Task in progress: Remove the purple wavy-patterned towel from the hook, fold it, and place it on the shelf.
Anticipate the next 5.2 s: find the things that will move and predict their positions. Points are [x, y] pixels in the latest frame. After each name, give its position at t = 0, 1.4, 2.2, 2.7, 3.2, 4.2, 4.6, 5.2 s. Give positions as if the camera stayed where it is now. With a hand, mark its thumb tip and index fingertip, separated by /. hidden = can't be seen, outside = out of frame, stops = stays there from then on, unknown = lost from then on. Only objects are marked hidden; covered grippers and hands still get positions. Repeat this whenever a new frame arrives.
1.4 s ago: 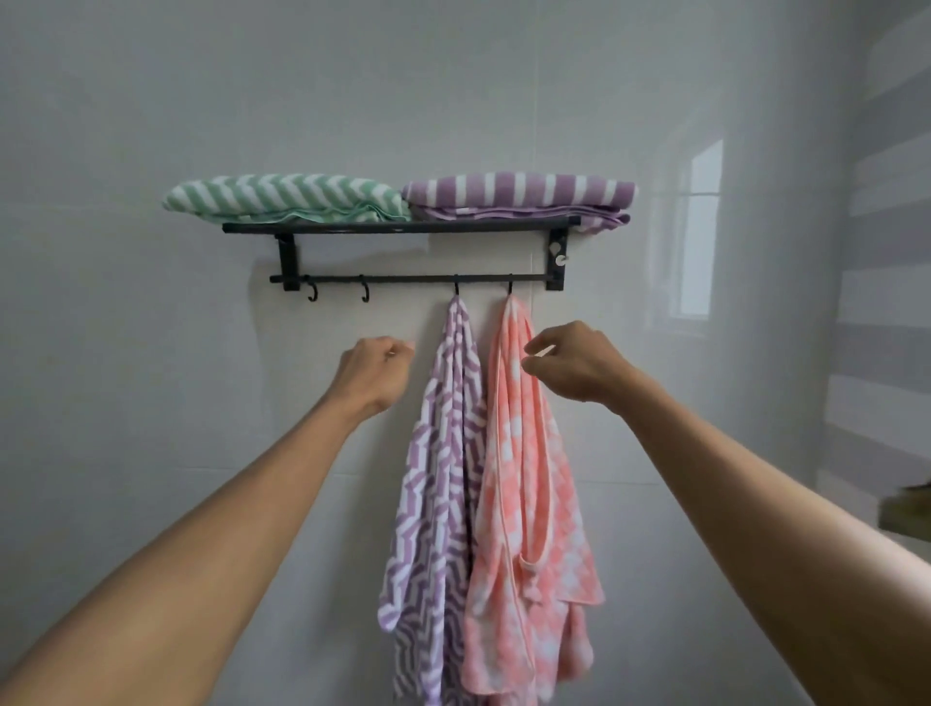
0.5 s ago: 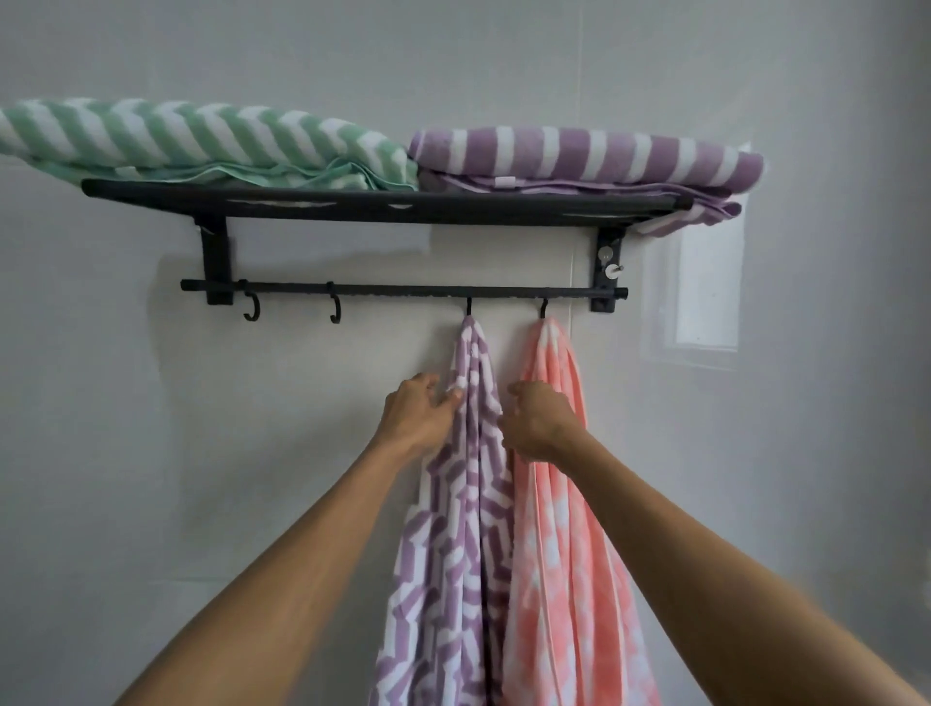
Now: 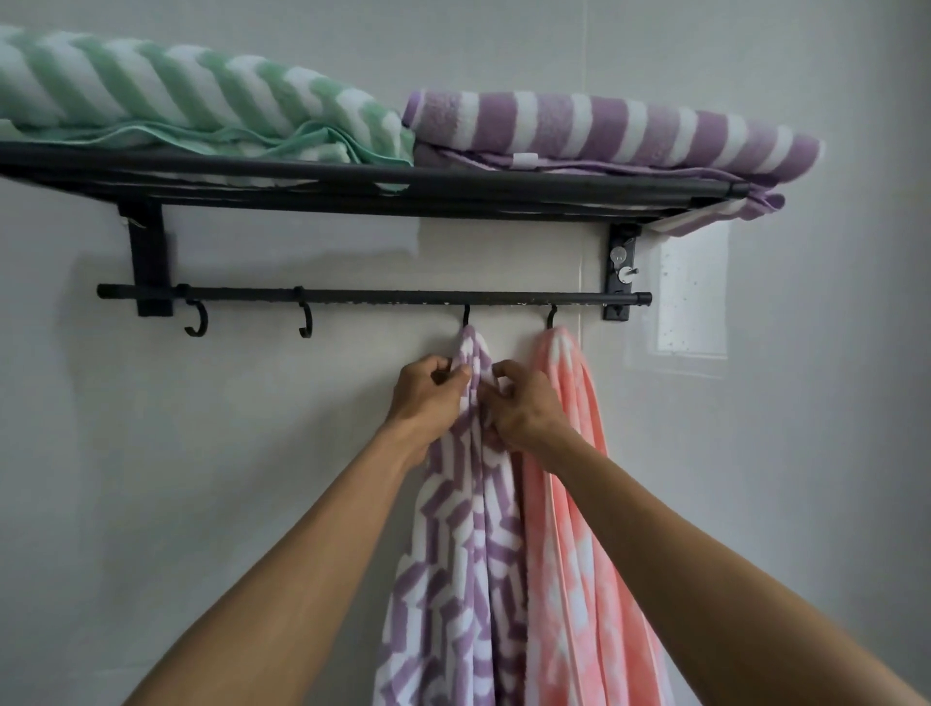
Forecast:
left hand: [466, 362]/[469, 377] [302, 671]/outside unknown
right hand: [484, 384]/[484, 376] [592, 640]/[565, 617] unknown

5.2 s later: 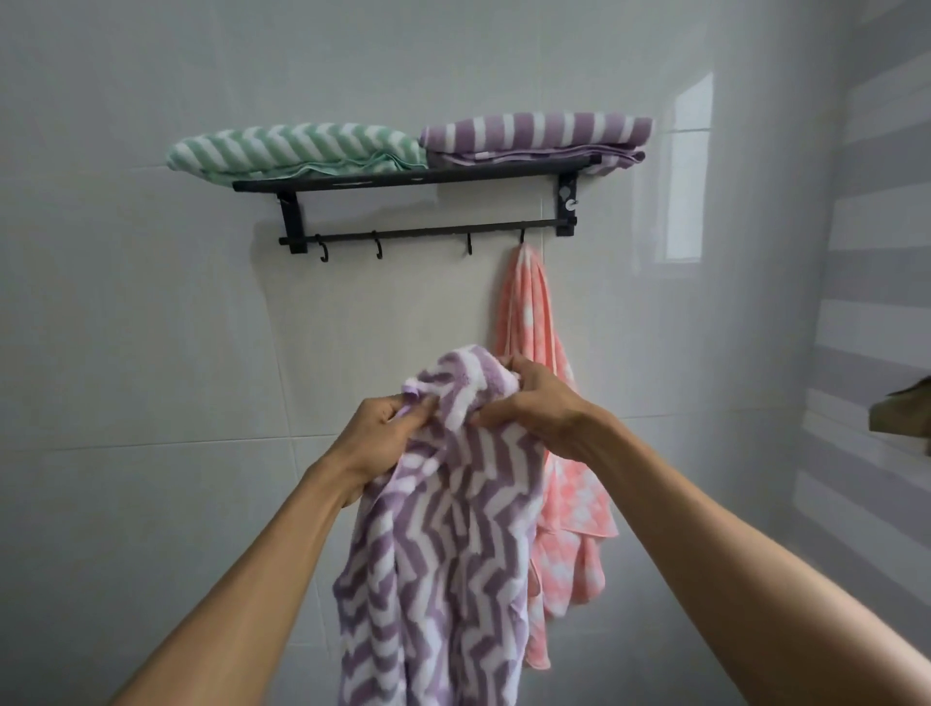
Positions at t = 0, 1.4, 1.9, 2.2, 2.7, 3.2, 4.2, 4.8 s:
purple and white wavy-patterned towel: [441, 539] [472, 567] [489, 555] [470, 576] [500, 544] [491, 565] [449, 571] [477, 572]
left hand: [436, 396]/[445, 414] [469, 399]/[468, 418] [456, 433]/[404, 451] [476, 437]/[472, 438] [405, 435]/[392, 453] [480, 444]/[489, 431] [369, 435]/[352, 449] [421, 418]/[423, 418]
right hand: [472, 427]/[476, 387] [464, 442]/[462, 422] [483, 443]/[479, 389] [461, 451]/[450, 423] [525, 390]/[537, 401] [455, 407]/[470, 401] [532, 380]/[522, 379] [468, 411]/[459, 418]

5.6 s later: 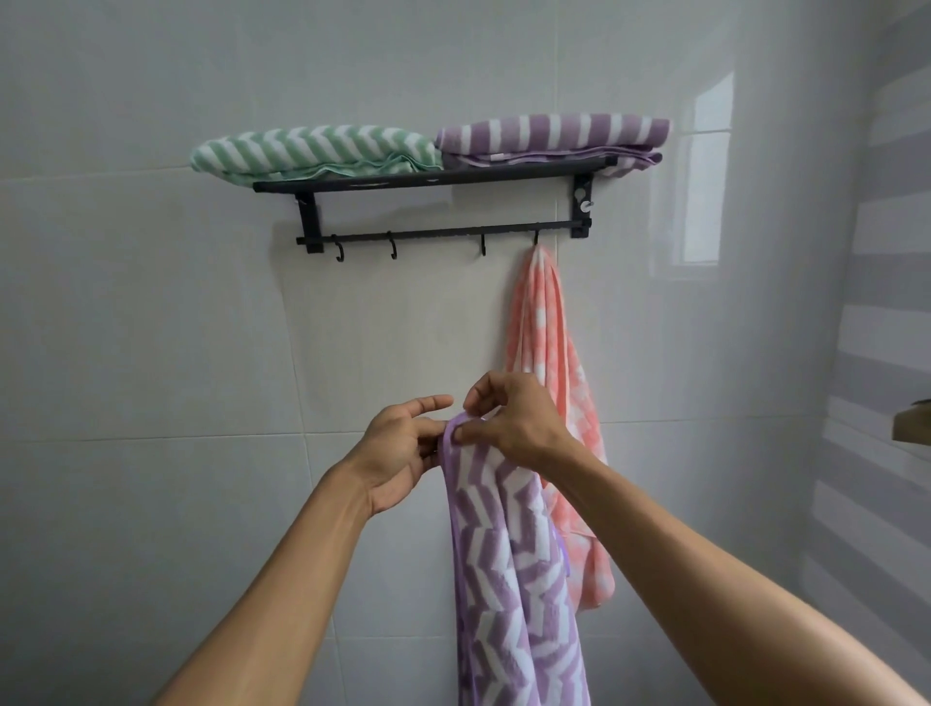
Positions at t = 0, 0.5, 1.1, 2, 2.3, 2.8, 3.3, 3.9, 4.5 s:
purple and white wavy-patterned towel: [512, 568] [468, 556] [442, 540] [449, 544] [456, 539] [448, 544] [442, 539] [456, 521] [455, 538]
left hand: [450, 433]/[452, 406] [388, 409]/[400, 376] [270, 391]/[293, 388] [335, 386]/[332, 385] [332, 385]/[321, 382] [321, 357]/[323, 365] [306, 344]/[298, 356] [315, 356]/[310, 360] [338, 388]/[349, 406]
right hand: [454, 436]/[470, 414] [488, 524]/[497, 521] [571, 362]/[572, 350] [564, 371]/[584, 357] [568, 356]/[576, 358] [560, 358]/[566, 365] [557, 337]/[559, 345] [573, 326]/[569, 339] [555, 356]/[548, 383]

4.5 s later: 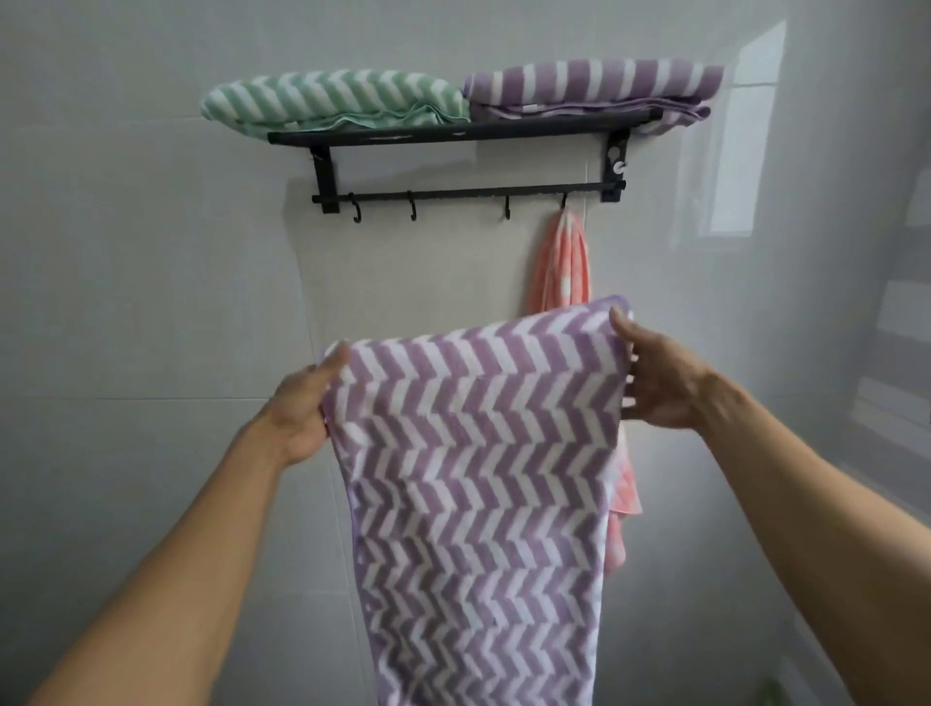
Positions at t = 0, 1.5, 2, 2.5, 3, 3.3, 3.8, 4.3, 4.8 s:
purple and white wavy-patterned towel: [480, 509] [480, 562] [443, 570] [462, 579] [457, 577] [464, 579] [469, 572] [465, 577] [466, 587]
left hand: [362, 354]/[371, 373] [377, 447]/[374, 455] [324, 435]/[331, 447] [337, 471]/[335, 478] [351, 469]/[352, 467] [342, 457]/[337, 455] [352, 411]/[312, 387] [343, 394]/[313, 390] [345, 400]/[325, 401]
right hand: [592, 326]/[579, 355] [577, 440]/[565, 448] [568, 434]/[556, 442] [563, 481]/[558, 488] [573, 461]/[565, 466] [571, 439]/[564, 450] [569, 393]/[577, 403] [585, 378]/[597, 390] [588, 395]/[595, 379]

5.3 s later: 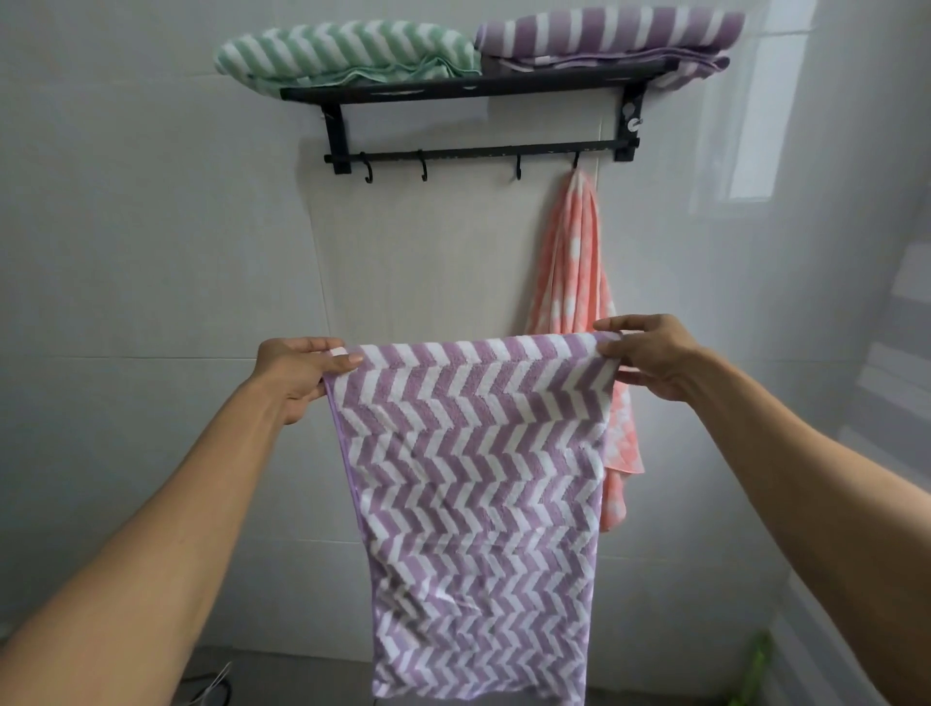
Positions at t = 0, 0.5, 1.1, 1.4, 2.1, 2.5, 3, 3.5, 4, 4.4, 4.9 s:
purple and white wavy-patterned towel: [476, 512] [475, 523] [468, 480] [478, 540] [463, 521] [464, 513] [457, 485] [463, 467] [458, 469] [462, 494] [463, 492]
left hand: [361, 364]/[344, 352] [366, 407]/[347, 373] [349, 325]/[320, 308] [386, 478]/[378, 490] [352, 395]/[360, 406] [350, 407]/[345, 408] [353, 380]/[317, 356] [357, 398]/[344, 367] [356, 398]/[342, 383] [362, 407]/[355, 420] [363, 423]/[361, 430]
right hand: [599, 355]/[591, 340] [594, 382]/[588, 355] [589, 313]/[597, 300] [573, 481]/[587, 489] [571, 391]/[564, 407] [567, 397]/[574, 411] [569, 371]/[577, 352] [577, 377]/[574, 359] [576, 382]/[578, 378] [566, 407]/[568, 420] [562, 423]/[551, 437]

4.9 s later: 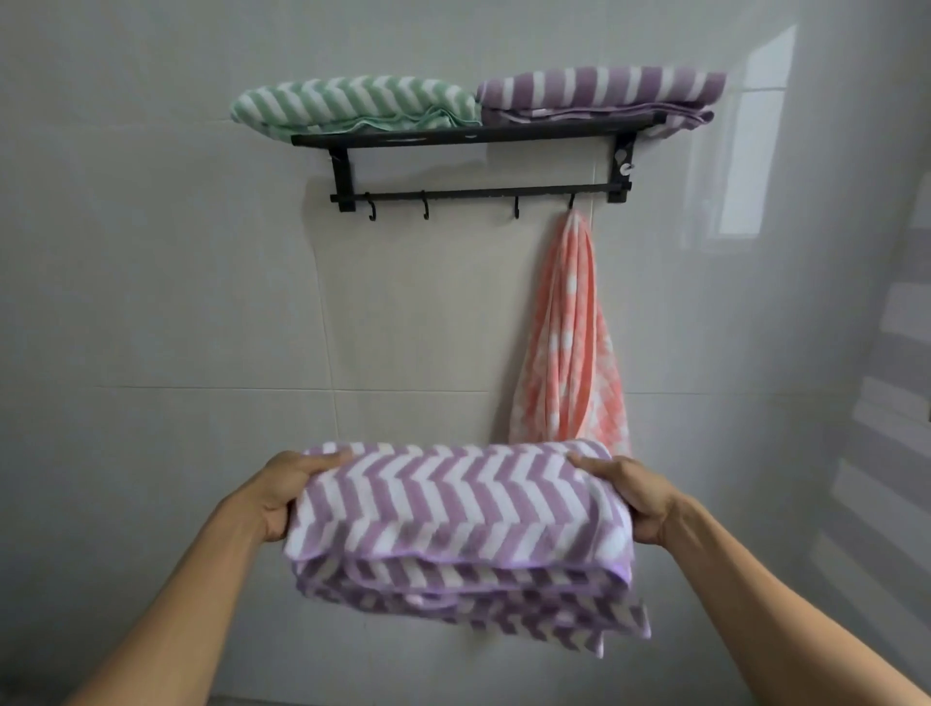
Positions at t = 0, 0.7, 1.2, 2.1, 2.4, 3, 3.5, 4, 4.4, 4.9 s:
purple and white wavy-patterned towel: [463, 531] [458, 556] [467, 321] [449, 470] [456, 496] [388, 491] [419, 458] [411, 385] [348, 203] [290, 58]
left hand: [363, 460]/[360, 466] [357, 522]/[361, 493] [351, 340]/[346, 308] [326, 415]/[341, 457] [334, 449]/[353, 474] [281, 412]/[281, 438] [284, 406]/[295, 424] [217, 291]/[219, 314] [175, 159]/[177, 129] [159, 22]/[162, 11]
right hand: [562, 461]/[551, 473] [554, 505]/[544, 505] [593, 338]/[604, 341] [590, 415]/[575, 403] [580, 425]/[574, 433] [477, 505]/[500, 496] [546, 401]/[566, 429] [615, 388]/[568, 379] [512, 165]/[497, 160] [421, 13]/[414, 7]

